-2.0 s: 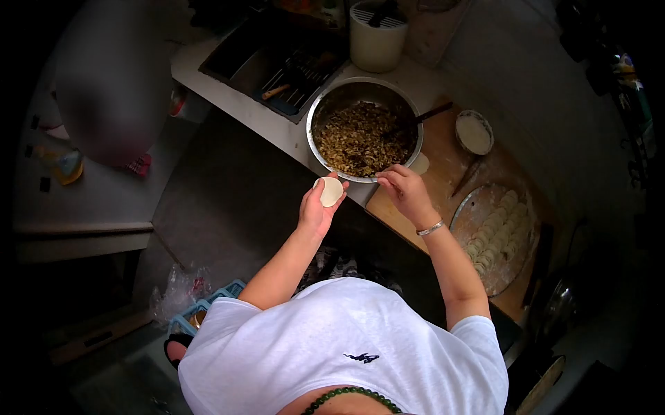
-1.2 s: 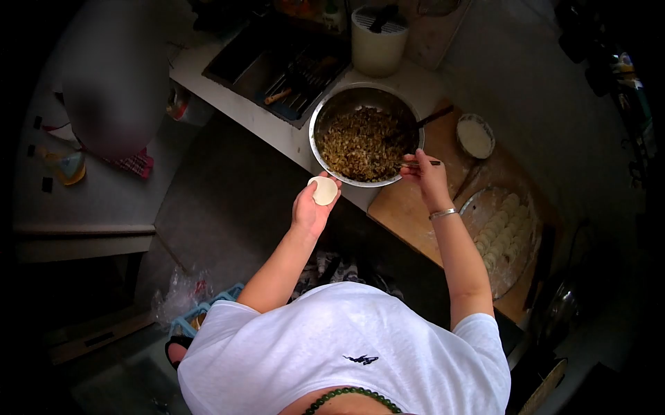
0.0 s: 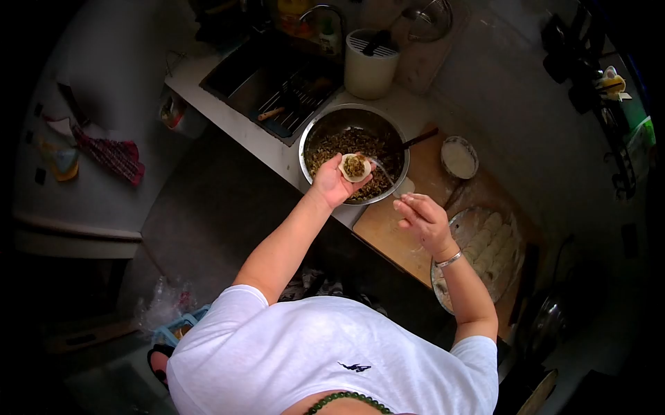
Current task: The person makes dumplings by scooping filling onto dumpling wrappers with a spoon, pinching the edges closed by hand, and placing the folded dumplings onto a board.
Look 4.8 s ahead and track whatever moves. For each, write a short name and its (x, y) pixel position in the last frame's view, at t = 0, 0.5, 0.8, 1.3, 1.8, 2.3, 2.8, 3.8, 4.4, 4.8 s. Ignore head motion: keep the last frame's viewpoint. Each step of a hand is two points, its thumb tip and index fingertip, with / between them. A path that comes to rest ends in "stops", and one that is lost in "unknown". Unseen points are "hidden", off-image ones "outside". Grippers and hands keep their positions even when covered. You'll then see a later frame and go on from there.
metal spoon: (387, 176) (386, 173) (371, 194) (380, 207) stops
round dumpling wrapper: (354, 167) (356, 170) (344, 168) (370, 182) (383, 191) (379, 187) (373, 179) (369, 165) (365, 134) (370, 138)
left hand: (339, 155)/(361, 154) (340, 154)/(365, 157) (329, 152)/(353, 155) (358, 165)/(381, 167) (380, 173)/(396, 170) (366, 174)/(386, 176) (375, 172)/(381, 171) (377, 176)/(388, 139) (365, 143)/(368, 124) (366, 143)/(369, 124)
right hand: (399, 220)/(398, 202) (390, 206)/(391, 190) (378, 217)/(376, 202) (390, 199)/(387, 188) (394, 205)/(399, 201) (386, 202)/(392, 201) (375, 197)/(377, 192) (383, 167)/(393, 156) (406, 130)/(421, 100) (385, 154)/(401, 128)

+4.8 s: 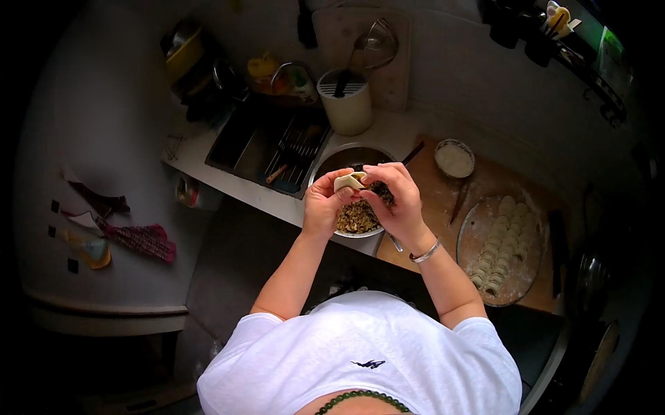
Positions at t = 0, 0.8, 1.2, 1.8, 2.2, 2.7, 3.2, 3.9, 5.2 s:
round dumpling wrapper: (350, 183) (358, 180) (362, 183) (365, 184) (368, 183) (371, 180) (365, 189) (371, 194) (389, 199)
left hand: (350, 187)/(349, 169) (356, 187)/(358, 171) (362, 190)/(362, 174) (371, 193)/(370, 173) (375, 192)/(375, 173) (381, 186)/(382, 169) (375, 194)/(380, 182) (381, 203)/(387, 191) (387, 199)/(395, 196)
right hand: (366, 192)/(367, 170) (376, 189)/(384, 169) (376, 186)/(378, 177) (379, 185)/(379, 178) (381, 180)/(382, 174) (410, 174)/(402, 161) (373, 201)/(371, 178) (383, 195)/(384, 188) (380, 188)/(385, 184)

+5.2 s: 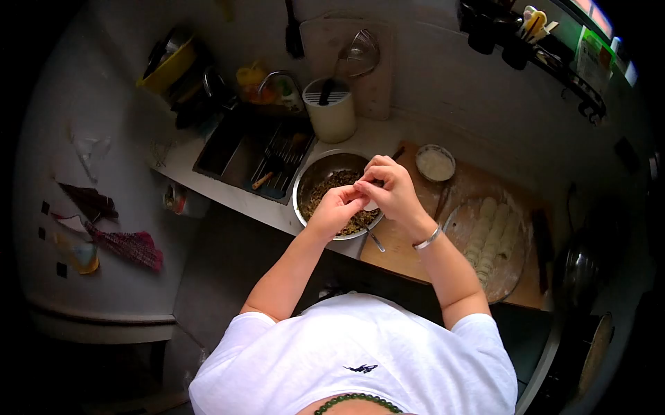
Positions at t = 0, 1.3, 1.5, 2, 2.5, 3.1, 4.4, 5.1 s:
round dumpling wrapper: (369, 197) (492, 232) (498, 238) (504, 247) (500, 255) stops
left hand: (367, 197)/(375, 194) (489, 235)/(495, 237) (499, 238)/(504, 242) (508, 245)/(511, 247) (505, 251)/(509, 255) (504, 260)/(506, 261) (481, 275)/(482, 265) (444, 279)/(445, 273)
right hand: (360, 186)/(365, 183) (514, 238)/(511, 239) (515, 242)/(513, 241) (525, 246)/(525, 247) (518, 248)/(516, 249) (518, 253)/(516, 255) (506, 263)/(510, 255) (513, 254)/(512, 253)

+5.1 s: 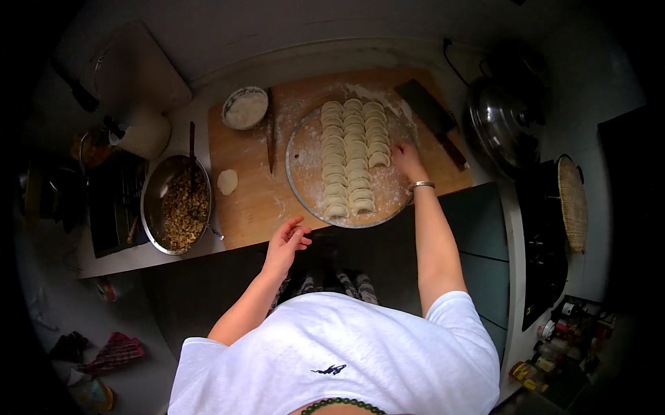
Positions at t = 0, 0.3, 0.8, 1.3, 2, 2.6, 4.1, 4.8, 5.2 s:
metal spoon: (207, 225) (207, 225) (207, 225) (207, 225) (207, 225) (207, 225) (207, 225) (207, 225) (195, 217)
round dumpling wrapper: (228, 182) (228, 182) (228, 182) (228, 182) (222, 181) (242, 180) (300, 155) (217, 197) (179, 266)
round dumpling wrapper: hidden hidden hidden hidden hidden (239, 182) (242, 197) stops
left hand: (300, 230)/(303, 219) (303, 231)/(305, 220) (303, 231)/(304, 219) (295, 231)/(297, 219) (255, 256)/(258, 246) (244, 204)/(246, 199) (264, 215)/(266, 208) (190, 196)/(199, 179) (162, 267)/(165, 253)
right hand: (392, 148)/(392, 147) (391, 149)/(392, 147) (382, 167)/(389, 158) (381, 167)/(389, 160) (223, 197)/(222, 188) (242, 175)/(248, 182) (302, 162)/(304, 161) (228, 189)/(219, 175) (190, 222)/(187, 216)

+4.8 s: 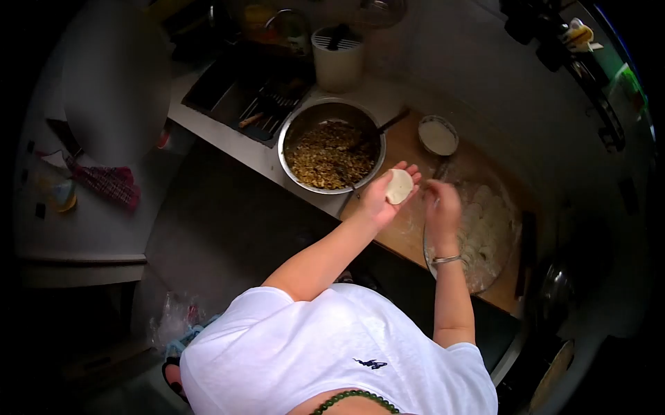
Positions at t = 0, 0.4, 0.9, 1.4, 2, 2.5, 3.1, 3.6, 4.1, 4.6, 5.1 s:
metal spoon: (351, 185) (349, 175) (326, 170) (320, 185) (328, 188) (352, 148) (340, 153) (355, 149) (358, 144) (342, 151) (356, 157)
round dumpling wrapper: (399, 187) (294, 194) (286, 191) (286, 190) (287, 188) (300, 156) (333, 138) (329, 136) (327, 141) (318, 137) (311, 138)
left hand: (388, 167)/(405, 163) (283, 183)/(295, 174) (276, 181)/(288, 176) (276, 180)/(288, 175) (277, 179)/(288, 173) (289, 148)/(298, 140) (315, 129)/(333, 123) (315, 125)/(335, 119) (313, 129)/(335, 127) (301, 132)/(318, 121) (294, 130)/(312, 121)
right hand: (423, 194)/(428, 180) (359, 181)/(360, 173) (328, 169)/(333, 167) (320, 192)/(324, 187) (330, 176)/(329, 183) (369, 140)/(357, 145) (345, 185)/(338, 170) (369, 176)/(363, 161) (368, 154)/(362, 141) (345, 176)/(341, 164) (362, 187)/(360, 174)

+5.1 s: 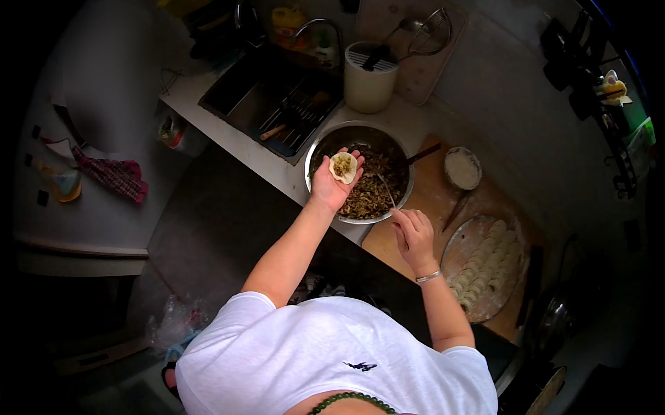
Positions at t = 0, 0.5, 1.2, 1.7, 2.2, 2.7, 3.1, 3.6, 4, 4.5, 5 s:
metal spoon: (389, 192) (384, 222) stops
round dumpling wrapper: (343, 167) (353, 175) (414, 204) (410, 195) (404, 193) (392, 168) (395, 173) (393, 181) (394, 183) (399, 189) (402, 192)
left hand: (325, 155)/(345, 148) (336, 157)/(360, 154) (418, 198)/(428, 195) (418, 187)/(428, 186) (409, 205)/(427, 159) (392, 179)/(394, 156) (391, 180)/(394, 162) (394, 189)/(396, 176) (394, 191)/(395, 178) (404, 199)/(408, 180) (406, 204)/(413, 187)
right hand: (394, 226)/(395, 214) (405, 231)/(395, 218) (413, 224)/(422, 217) (413, 196)/(424, 192) (414, 196)/(420, 187) (428, 191)/(438, 163) (416, 199)/(435, 172) (411, 193)/(415, 182) (417, 190)/(418, 186) stops

